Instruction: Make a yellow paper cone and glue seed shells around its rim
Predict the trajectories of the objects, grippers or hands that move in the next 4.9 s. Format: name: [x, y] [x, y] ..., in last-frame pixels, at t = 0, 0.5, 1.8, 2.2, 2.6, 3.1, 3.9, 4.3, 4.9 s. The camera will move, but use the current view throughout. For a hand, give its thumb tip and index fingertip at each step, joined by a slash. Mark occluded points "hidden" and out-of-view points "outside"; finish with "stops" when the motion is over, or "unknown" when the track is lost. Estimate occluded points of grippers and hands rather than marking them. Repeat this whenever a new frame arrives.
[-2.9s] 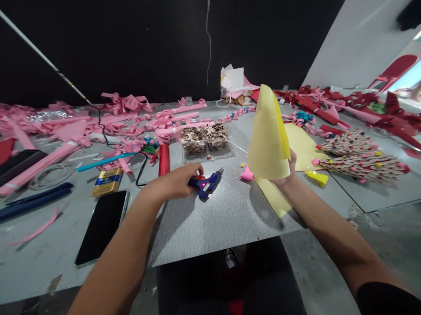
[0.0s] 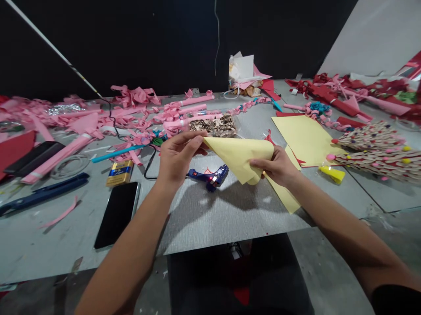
yellow paper cone: [242, 157] [245, 146] [239, 151] [238, 154] [240, 155] [239, 159] [241, 157] [246, 155] [244, 153]
left hand: [205, 137]/[205, 133] [207, 139]/[203, 135] [222, 153]/[211, 134] [226, 158]/[212, 135] [227, 160]/[212, 136] [226, 154]/[210, 136] [231, 168]/[214, 120] [245, 188]/[247, 145] [224, 163]/[223, 129]
right hand: [246, 163]/[249, 159] [247, 157]/[250, 144] [245, 159]/[248, 147] [244, 160]/[247, 148] [245, 160]/[240, 151] [243, 161]/[237, 157] [247, 155]/[239, 151] [253, 147]/[242, 147] [251, 150]/[244, 148]

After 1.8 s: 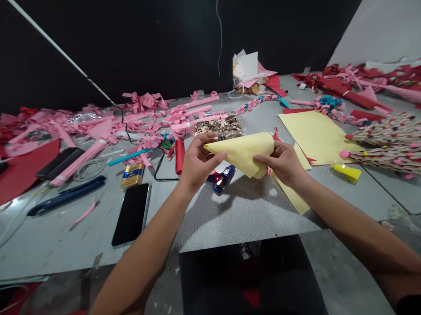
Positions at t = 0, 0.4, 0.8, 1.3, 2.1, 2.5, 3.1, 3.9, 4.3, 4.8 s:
yellow paper cone: [245, 152] [244, 155] [246, 156] [245, 160] [247, 158] [252, 156] [250, 154] [258, 143] [253, 156] [264, 161]
left hand: [228, 155]/[217, 136] [232, 159]/[217, 137] [233, 162]/[218, 138] [231, 155]/[215, 138] [237, 169]/[218, 123] [252, 190]/[253, 146] [230, 164]/[228, 131] [203, 140]/[202, 128] [219, 148]/[216, 140] [224, 150]/[221, 146]
right hand: [251, 160]/[254, 147] [251, 161]/[253, 148] [251, 162]/[246, 152] [250, 162]/[243, 158] [253, 156]/[245, 152] [259, 148]/[248, 148] [258, 151]/[250, 149] [270, 138]/[266, 133] [261, 146]/[254, 145] [286, 148]/[259, 141]

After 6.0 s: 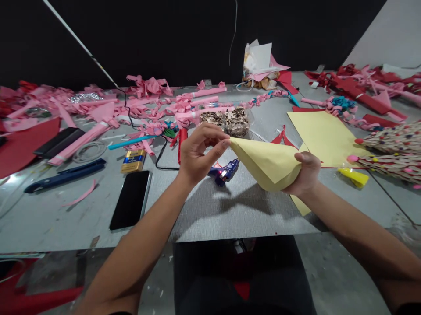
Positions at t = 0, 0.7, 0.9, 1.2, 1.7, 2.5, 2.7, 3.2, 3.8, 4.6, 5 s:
yellow paper cone: [269, 161] [269, 164] [266, 160] [264, 155] [269, 133] [254, 152] [252, 154] [266, 152] [286, 127] [288, 125] [284, 128]
left hand: [230, 143]/[229, 140] [231, 144]/[227, 144] [230, 142]/[226, 143] [224, 137]/[219, 139] [226, 149]/[222, 144] [241, 149]/[235, 134] [241, 146]/[236, 132] [244, 152]/[253, 136] [208, 147]/[214, 145] [229, 150]/[231, 150] [229, 142]/[230, 146]
right hand: [294, 154]/[259, 143] [291, 156]/[257, 147] [286, 149]/[259, 148] [274, 150]/[262, 146] [268, 150]/[267, 152] [259, 163]/[250, 171] [256, 167]/[239, 165] [259, 192]/[251, 151] [310, 124]/[300, 118] [308, 123]/[298, 124] [305, 125]/[293, 124]

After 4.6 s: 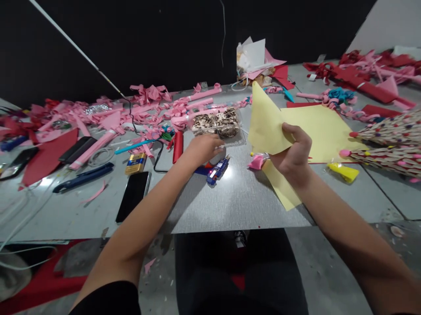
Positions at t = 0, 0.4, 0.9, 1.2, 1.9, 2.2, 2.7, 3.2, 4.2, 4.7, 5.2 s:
yellow paper cone: [266, 124] [263, 128] [260, 132] [260, 132] stops
left hand: [220, 150]/[222, 150] [218, 143]/[221, 146] [205, 145]/[204, 146] [206, 143]/[208, 144] [198, 138]/[198, 150] [197, 141]/[197, 146] [201, 147]/[200, 148] [198, 148]/[202, 147] [188, 146]/[191, 147] [190, 153]/[196, 149] [196, 149]/[184, 160]
right hand: [283, 122]/[277, 123] [279, 124]/[273, 123] [274, 127]/[268, 125] [275, 128]/[270, 125] stops

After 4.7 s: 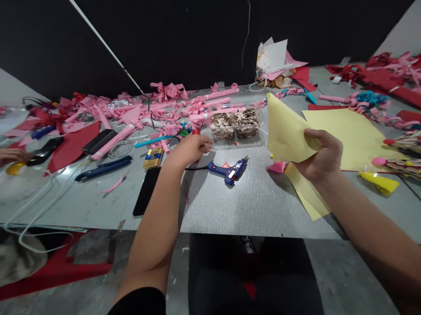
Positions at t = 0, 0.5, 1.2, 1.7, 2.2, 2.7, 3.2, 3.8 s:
yellow paper cone: [287, 134] [285, 135] [286, 132] [285, 135] [285, 135] [282, 136] [276, 134] [273, 126]
blue hot glue gun: [232, 171] [232, 171] [232, 171] [232, 171] [234, 173] [230, 154] [211, 126] [238, 148]
left hand: [208, 151]/[214, 148] [214, 148]/[201, 158] [204, 154]/[213, 148] [209, 131]/[203, 143] [212, 172]/[228, 157] [218, 161]/[225, 153] [213, 139]/[212, 138] [231, 158]/[235, 152]
right hand: [304, 131]/[299, 128] [303, 132]/[297, 129] [304, 130]/[297, 127] [304, 130]/[297, 128] [302, 131]/[298, 129] [298, 131]/[291, 129] [289, 136]/[288, 130] [283, 135]/[288, 133]

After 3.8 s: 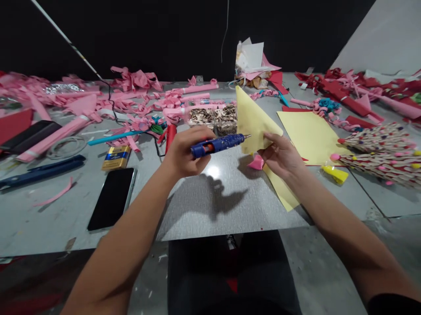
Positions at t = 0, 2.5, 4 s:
yellow paper cone: [253, 123] [250, 137] [248, 134]
blue hot glue gun: [218, 144] [228, 156] [178, 115]
left hand: [212, 155]/[215, 149] [223, 160]/[217, 156] [212, 149]/[213, 141]

